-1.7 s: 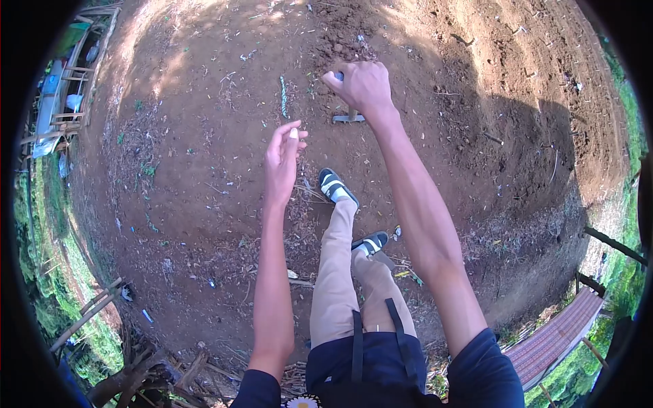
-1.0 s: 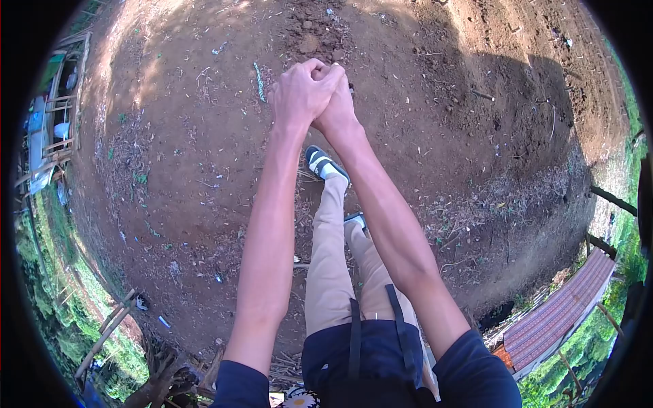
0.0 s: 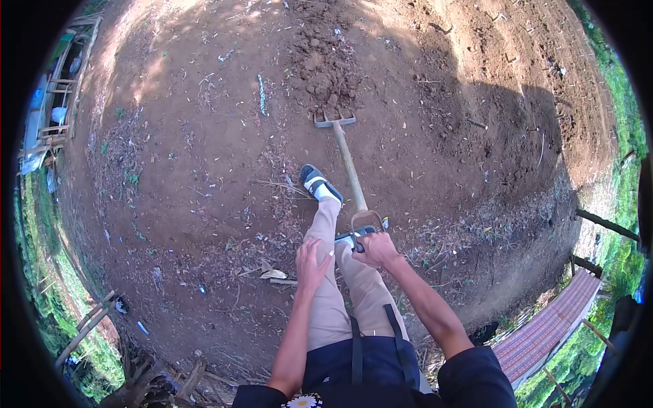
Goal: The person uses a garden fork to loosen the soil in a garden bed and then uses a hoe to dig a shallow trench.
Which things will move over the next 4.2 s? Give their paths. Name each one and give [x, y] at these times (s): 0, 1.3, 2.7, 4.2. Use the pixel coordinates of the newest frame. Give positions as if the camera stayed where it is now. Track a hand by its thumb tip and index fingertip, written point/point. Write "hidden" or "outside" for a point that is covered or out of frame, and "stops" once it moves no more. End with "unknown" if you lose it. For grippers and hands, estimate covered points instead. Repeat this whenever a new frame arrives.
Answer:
garden fork with D-handle: [352, 175] [321, 109] [326, 86] [295, 125]
left hand: [329, 254]/[319, 240] [258, 273]/[252, 268] [223, 213]/[224, 211] [227, 241]/[230, 239]
right hand: [358, 255]/[366, 246] [345, 117]/[367, 114] [295, 122]/[321, 125] [290, 144]/[304, 122]

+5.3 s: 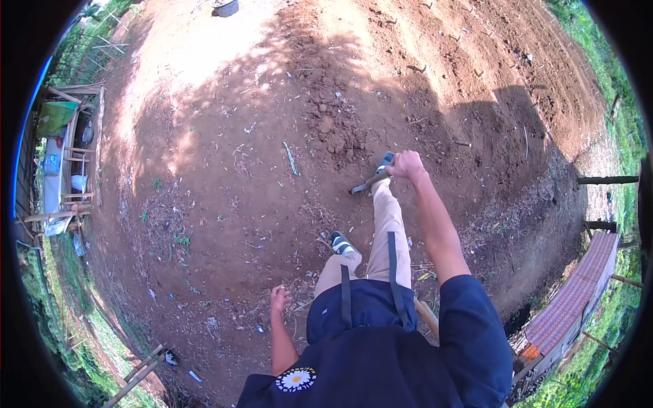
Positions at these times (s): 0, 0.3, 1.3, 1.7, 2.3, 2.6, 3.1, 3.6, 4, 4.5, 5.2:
garden fork with D-handle: [373, 180] [375, 184] [398, 241] [390, 244] [398, 230] [401, 228] [400, 198] [398, 200] [398, 202] [403, 204] [385, 220]
wooden-handled hoe: [428, 318] [428, 318] [428, 318] [428, 318] [428, 318] [428, 318] [434, 318] [471, 311] [486, 296] [489, 306] [475, 340]
left hand: [284, 288]/[284, 286] [296, 316]/[295, 315] [327, 328]/[326, 325] [331, 328]/[329, 325] [398, 262]/[400, 241] [401, 252]/[405, 236] [393, 193]/[392, 188] [393, 194]/[393, 186] [393, 198]/[393, 187] [396, 207]/[397, 201] [386, 232]/[375, 219]
right hand: [388, 169]/[399, 167] [387, 165]/[398, 164] [412, 278]/[416, 279] [403, 301]/[404, 292] [401, 256]/[401, 245] [416, 283]/[426, 267] [430, 336]/[437, 330] [475, 331]/[481, 328] [494, 314]/[498, 309] [485, 310]/[491, 299] [404, 238]/[400, 218]

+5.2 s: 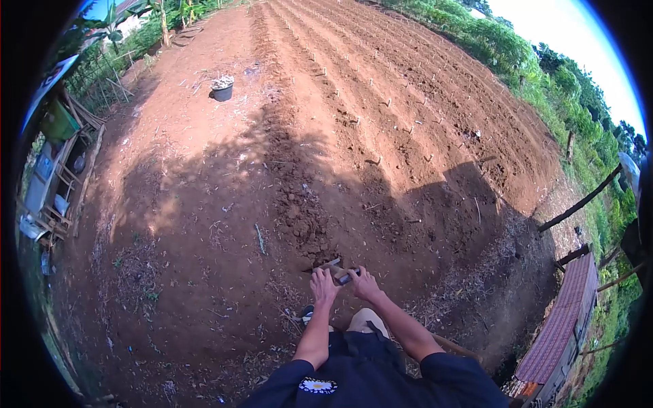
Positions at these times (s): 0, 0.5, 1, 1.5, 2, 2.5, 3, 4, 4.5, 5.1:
garden fork with D-handle: [338, 272] [344, 279] [346, 281] [343, 292] [346, 292] [342, 305] [336, 311] [348, 319] [358, 313] [358, 290]
left hand: [339, 283]/[329, 271] [289, 342]/[275, 340] [316, 394]/[302, 396] [291, 392]/[275, 392] [316, 402]/[312, 401] [305, 400]/[302, 398] [314, 393]/[314, 393] [313, 377]/[312, 375] [311, 377]/[311, 377] [299, 341]/[299, 342]
right hand: [355, 288]/[350, 271] [355, 297]/[347, 291] [344, 314]/[344, 302] [351, 323]/[351, 312] [350, 287]/[357, 276] [344, 300]/[352, 290] [339, 305]/[351, 295] [350, 326]/[363, 319] [362, 328]/[366, 324] [369, 317]/[377, 315]

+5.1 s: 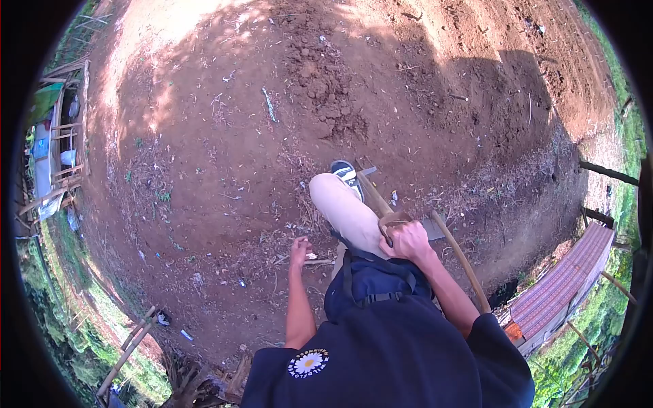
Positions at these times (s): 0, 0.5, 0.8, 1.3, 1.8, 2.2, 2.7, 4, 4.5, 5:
garden fork with D-handle: [377, 198] [385, 189] [386, 206] [372, 221] [368, 189] [370, 206] [368, 217] [369, 224] [361, 242] [356, 249]
left hand: [306, 241]/[306, 239] [304, 220]/[304, 218] [304, 264]/[304, 261] [318, 303]/[318, 303] [296, 223]/[293, 219] [316, 293]/[312, 287] [332, 316]/[331, 313] [329, 328]/[327, 325] [312, 330]/[310, 326] [321, 336]/[319, 333]
right hand: [386, 239]/[396, 237] [399, 226]/[409, 226] [395, 227]/[401, 225] [375, 256]/[385, 253] [377, 219]/[384, 220] [376, 220]/[379, 214] [377, 237]/[383, 234] [378, 276]/[385, 274] [372, 210]/[388, 206] [367, 240]/[383, 236]

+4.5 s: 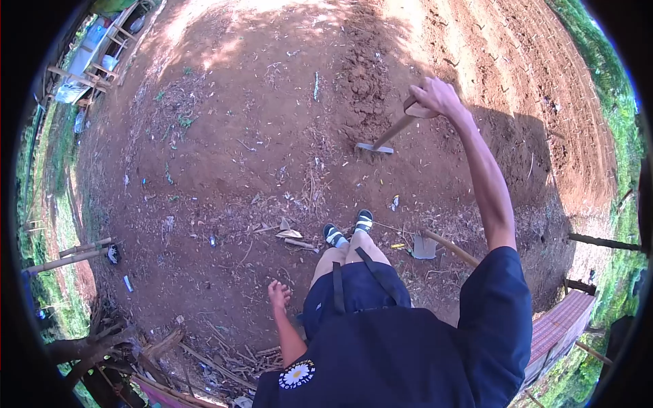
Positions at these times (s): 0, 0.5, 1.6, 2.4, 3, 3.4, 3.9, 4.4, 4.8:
garden fork with D-handle: [394, 130] [379, 158] [395, 149] [369, 100] [366, 131] [370, 123] [401, 107] [399, 127] [401, 157]
left hand: [280, 284]/[278, 282] [286, 299]/[283, 298] [286, 233]/[285, 233] [292, 189]/[289, 187] [301, 261]/[300, 262] [302, 211]/[299, 210] [330, 193]/[325, 193] [329, 199]/[326, 197] [317, 262]/[314, 261]
right hand: [415, 88]/[423, 99] [393, 146]/[406, 153] [394, 156]/[405, 159] [359, 95]/[379, 105] [364, 113]/[384, 119] [368, 117]/[384, 125] [412, 107]/[423, 117] [418, 119]/[426, 125] [416, 163]/[422, 166]

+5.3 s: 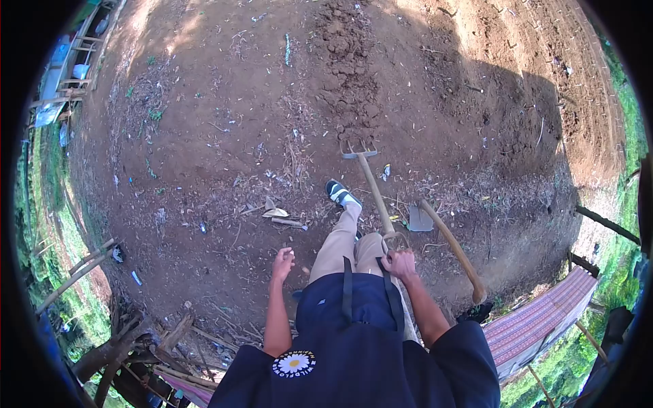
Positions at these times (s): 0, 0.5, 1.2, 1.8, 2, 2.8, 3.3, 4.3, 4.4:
garden fork with D-handle: [377, 196] [373, 194] [362, 194] [361, 188] [360, 182] [374, 152] [345, 103] [343, 190] [347, 181]
left hand: [293, 253]/[291, 249] [287, 269]/[286, 266] [285, 268]/[286, 266] [294, 266]/[294, 264] [294, 260]/[294, 258] [294, 202]/[294, 200] [266, 172]/[266, 169] [256, 254]/[256, 250] [252, 243]/[252, 240]
right hand: [386, 254]/[393, 257] [381, 239]/[392, 230] [395, 194]/[408, 204] [368, 194]/[386, 198] [367, 188]/[386, 194] [373, 172]/[390, 176] [329, 95]/[356, 106] [336, 214]/[359, 219] [340, 206]/[362, 213]

